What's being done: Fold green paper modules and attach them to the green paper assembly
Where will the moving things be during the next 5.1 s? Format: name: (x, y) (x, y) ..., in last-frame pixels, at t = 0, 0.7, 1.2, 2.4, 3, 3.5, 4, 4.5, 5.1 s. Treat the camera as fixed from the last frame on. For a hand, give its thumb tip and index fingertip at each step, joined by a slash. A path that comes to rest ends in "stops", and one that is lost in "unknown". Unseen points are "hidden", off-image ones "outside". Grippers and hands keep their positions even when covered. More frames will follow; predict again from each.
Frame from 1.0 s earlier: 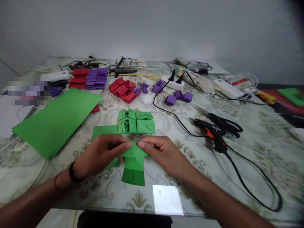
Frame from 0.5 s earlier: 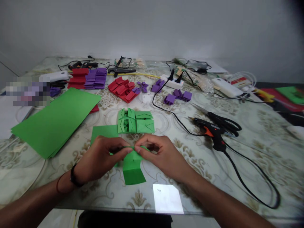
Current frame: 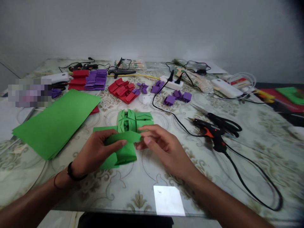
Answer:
partly folded green paper module: (125, 146) (129, 145) (126, 144) (129, 147) (129, 151) (129, 145) (127, 147) (131, 148) (130, 145)
left hand: (128, 141)/(120, 148) (127, 140)/(125, 139) (124, 138)/(122, 134) (128, 145)/(125, 138) (127, 146)/(129, 144) (125, 144)/(120, 143) (125, 143)/(127, 136) (134, 157)/(138, 143) (129, 152)/(132, 140)
right hand: (143, 138)/(137, 131) (133, 164)/(135, 145) (134, 160)/(132, 145) (143, 142)/(143, 148) (142, 148)/(140, 149) (136, 148)/(142, 138) (132, 154)/(129, 146) (139, 151)/(137, 155) (142, 148)/(135, 153)

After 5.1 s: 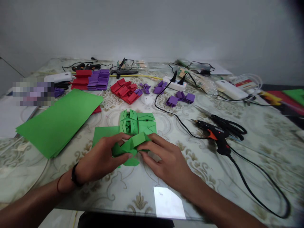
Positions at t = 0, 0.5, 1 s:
left hand: (130, 152)/(134, 141) (132, 151)/(133, 144) (133, 147)/(126, 153)
right hand: (144, 148)/(137, 153) (141, 148)/(141, 154) (141, 149)/(149, 158)

